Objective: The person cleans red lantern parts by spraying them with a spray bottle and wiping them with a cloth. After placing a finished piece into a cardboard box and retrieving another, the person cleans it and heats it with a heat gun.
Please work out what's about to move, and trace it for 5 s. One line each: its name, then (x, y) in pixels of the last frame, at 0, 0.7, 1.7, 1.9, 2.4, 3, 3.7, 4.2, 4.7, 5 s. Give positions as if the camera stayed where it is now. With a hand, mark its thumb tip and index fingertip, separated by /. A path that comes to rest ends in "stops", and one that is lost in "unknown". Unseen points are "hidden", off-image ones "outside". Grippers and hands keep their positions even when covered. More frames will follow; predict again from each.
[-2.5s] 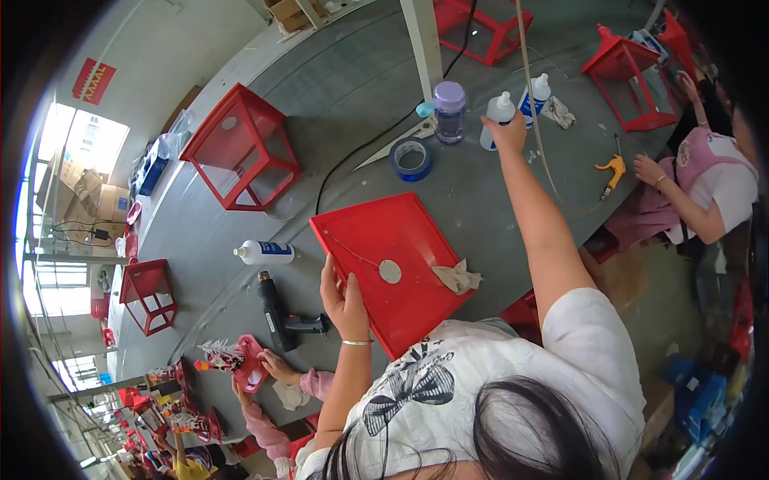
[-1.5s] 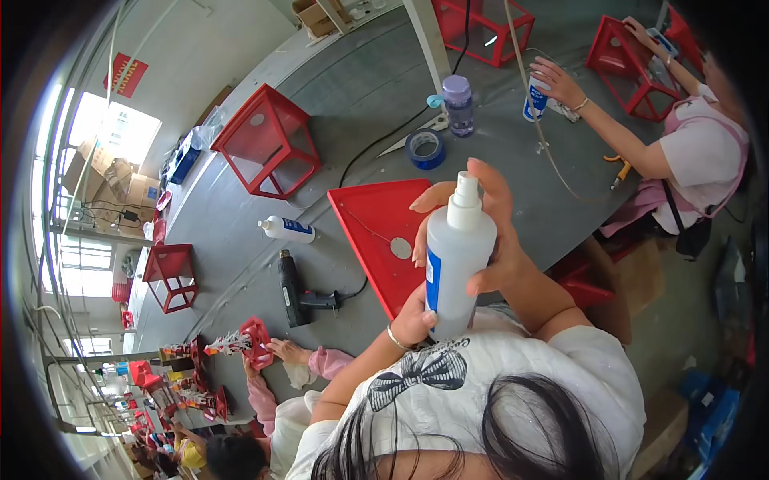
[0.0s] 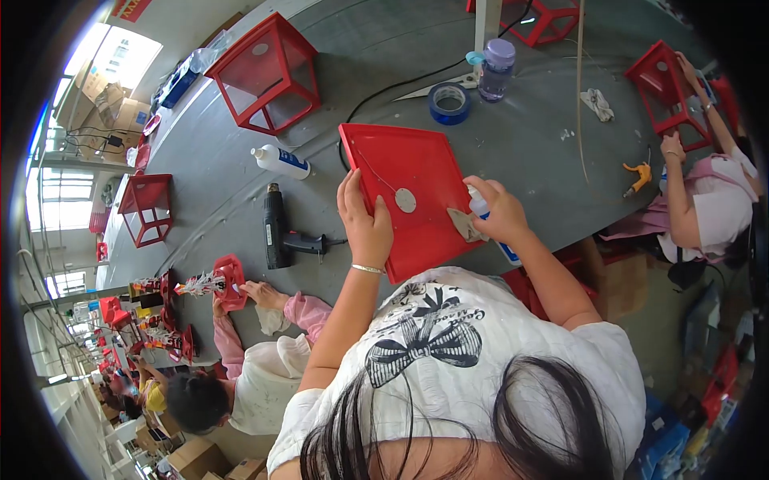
white spray bottle with blue label: (488, 220) (458, 237) (523, 100) stops
red square lantern roof: (408, 200) (409, 204) (418, 182) (416, 183) (416, 183) (373, 182) (376, 179) (426, 169) (397, 149) (375, 161)
small beige wiping cloth: (464, 224) (464, 224) (464, 224) (464, 224) (454, 195) (415, 200) (411, 199) (438, 157) (424, 129) (423, 162)
right hand: (478, 216)/(470, 180) (448, 241)/(433, 204) (510, 94)/(534, 75) (524, 105)/(546, 91) (450, 187)/(449, 182) (446, 216)/(438, 209) (434, 221)/(431, 214) (424, 188)/(426, 182) (430, 154)/(433, 157) (448, 183)/(447, 180)

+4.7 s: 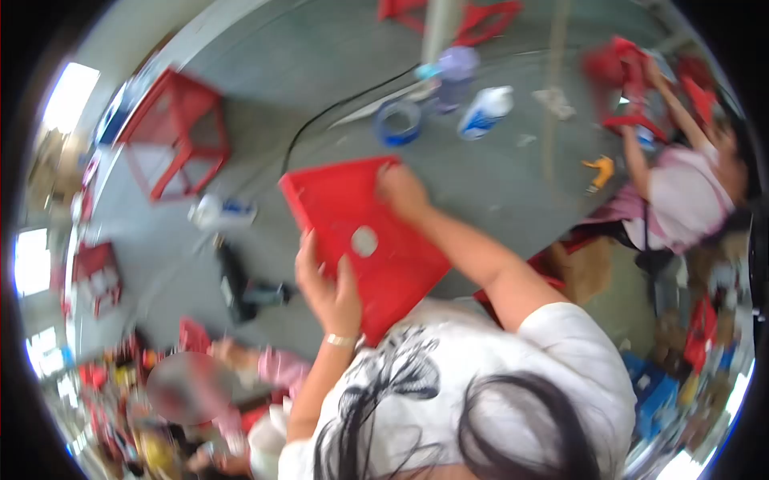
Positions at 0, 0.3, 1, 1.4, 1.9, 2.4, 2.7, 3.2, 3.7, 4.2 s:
red square lantern roof: (367, 241) (360, 246) (364, 250) (364, 249) (344, 257) (345, 274) (342, 277) (338, 265) (346, 253) (355, 253)
small beige wiping cloth: (382, 180) (396, 218) (370, 218) (366, 199) (356, 206) (372, 188) (311, 194) (369, 173) (289, 210) (312, 243)
left hand: (342, 260)/(313, 234) (341, 259)/(312, 233) (339, 257)/(311, 232) (338, 262)/(311, 235) (331, 264)/(304, 239) stops
right hand: (383, 186)/(386, 189) (407, 217)/(405, 215) (384, 222)/(380, 218) (374, 195)/(371, 188) (361, 198)/(358, 197) (378, 170)/(381, 163) (322, 174)/(326, 165) (372, 162)/(373, 158) (300, 190)/(300, 185) (320, 226)/(316, 216)

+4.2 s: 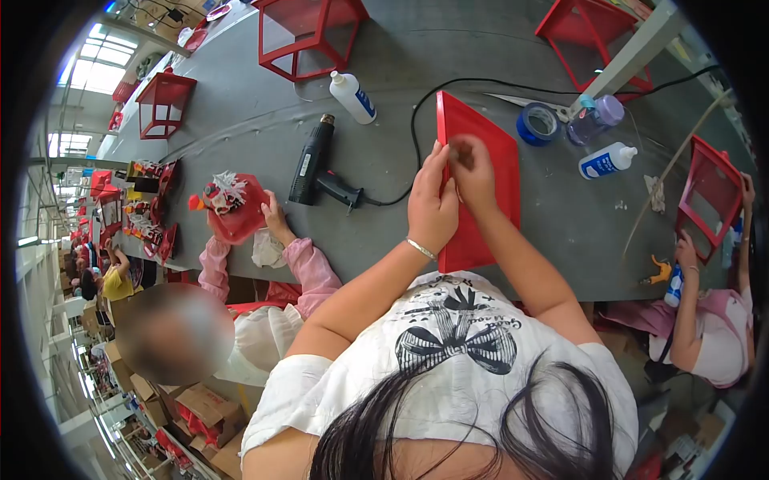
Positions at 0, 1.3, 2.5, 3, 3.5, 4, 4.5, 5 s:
red square lantern roof: (478, 186) (456, 197) (463, 180) (469, 182) (472, 190) (480, 193) stops
small beige wiping cloth: (460, 150) hidden hidden (468, 222) (481, 228) (462, 226) (454, 240) (492, 244)
right hand: (450, 153)/(454, 143) (458, 142)/(451, 134) (446, 236)/(446, 224) (457, 223)/(455, 217) (478, 226)/(480, 222) (456, 229)/(458, 225) (445, 249)/(442, 240) (498, 254)/(493, 250)

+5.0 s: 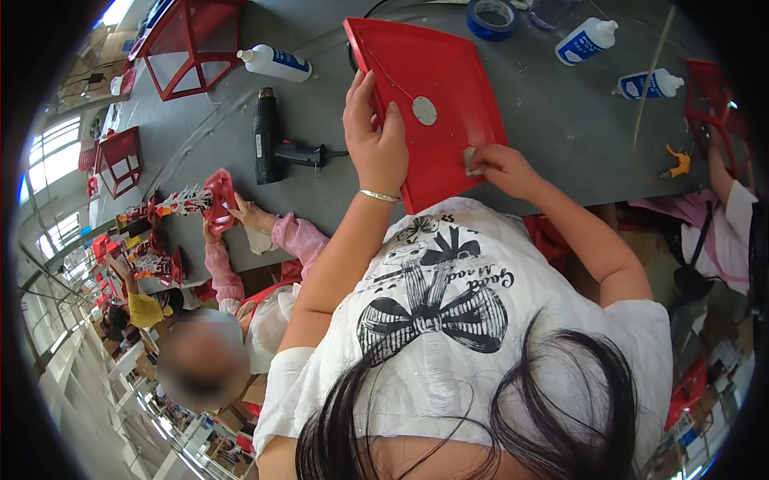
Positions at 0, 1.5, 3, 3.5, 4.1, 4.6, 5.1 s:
red square lantern roof: (429, 112) (398, 111) (422, 106) (418, 106) (424, 109) (424, 97) (421, 95)
small beige wiping cloth: (473, 161) (464, 143) (465, 141) (418, 134) (389, 70) (399, 143) (412, 40)
left hand: (390, 107)/(371, 76) (381, 110)/(365, 80) (390, 102)/(378, 71) (385, 103)/(374, 72) (376, 95)/(374, 71) (375, 92)/(371, 70) (382, 96)/(371, 71)
right hand: (484, 171)/(477, 167) (470, 150)/(467, 143) (466, 150)/(468, 145) (418, 141)/(415, 135) (389, 69)/(388, 62) (398, 159)/(394, 149) (405, 39)/(410, 36)

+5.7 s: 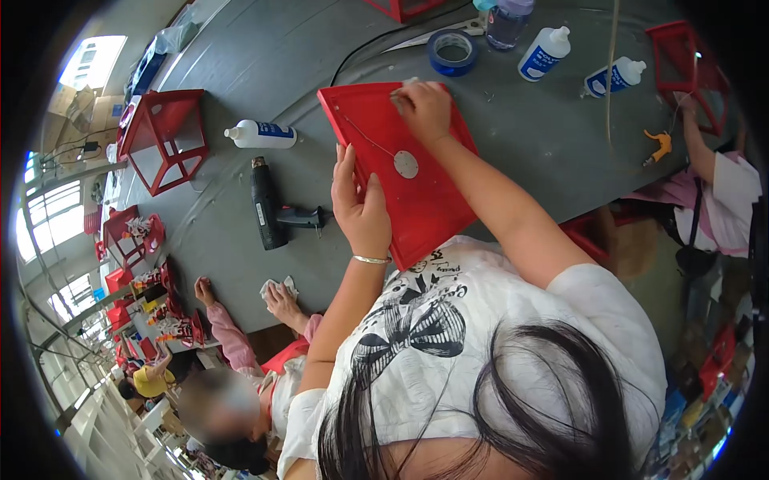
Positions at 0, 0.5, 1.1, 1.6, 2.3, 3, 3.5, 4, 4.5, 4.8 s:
red square lantern roof: (406, 166) (402, 171) (396, 175) (391, 174) (395, 181) (397, 182) (398, 181) (403, 180) stops
small beige wiping cloth: (405, 92) (445, 120) (437, 113) (440, 161) (450, 183) (468, 190) (459, 189) (403, 248) (408, 226) (356, 133)
left hand: (371, 179)/(351, 148) (371, 179)/(348, 151) (368, 182)/(347, 152) (365, 181)/(344, 152) (366, 183)/(345, 154) (365, 184)/(345, 154) (366, 184)/(345, 155) (368, 184)/(347, 156) (358, 179)/(346, 154) (356, 178)/(348, 150)
right hand: (394, 97)/(401, 95) (445, 119)/(449, 111) (439, 111)/(440, 110) (444, 164)/(440, 163) (460, 190)/(455, 188) (482, 197)/(471, 195) (467, 195)/(458, 190) (405, 247)/(402, 242) (418, 230)/(412, 222) (354, 141)/(353, 133)

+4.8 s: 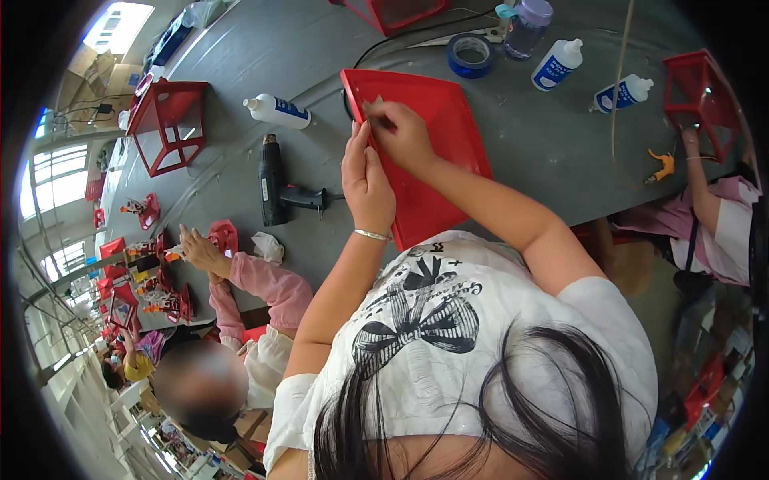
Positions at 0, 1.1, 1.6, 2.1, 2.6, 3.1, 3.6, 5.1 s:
red square lantern roof: (418, 156) (413, 148) (406, 146) (410, 149) (416, 153) (407, 172) (414, 186) (399, 270)
small beige wiping cloth: (375, 112) (406, 184) (430, 98) (359, 89) (409, 218) (478, 187) hidden hidden
left hand: (370, 151)/(366, 124) (368, 150)/(363, 125) (375, 148)/(363, 123) (374, 149)/(362, 123) (383, 150)/(353, 128) (356, 193)/(358, 183) (322, 245)/(335, 232) (314, 281)/(324, 267)
right hand: (372, 119)/(372, 112) (406, 186)/(407, 179) (431, 93)/(432, 95) (357, 84)/(359, 84) (413, 226)/(408, 222) (484, 188)/(481, 185) (527, 169)/(527, 158) (562, 263)/(503, 222)

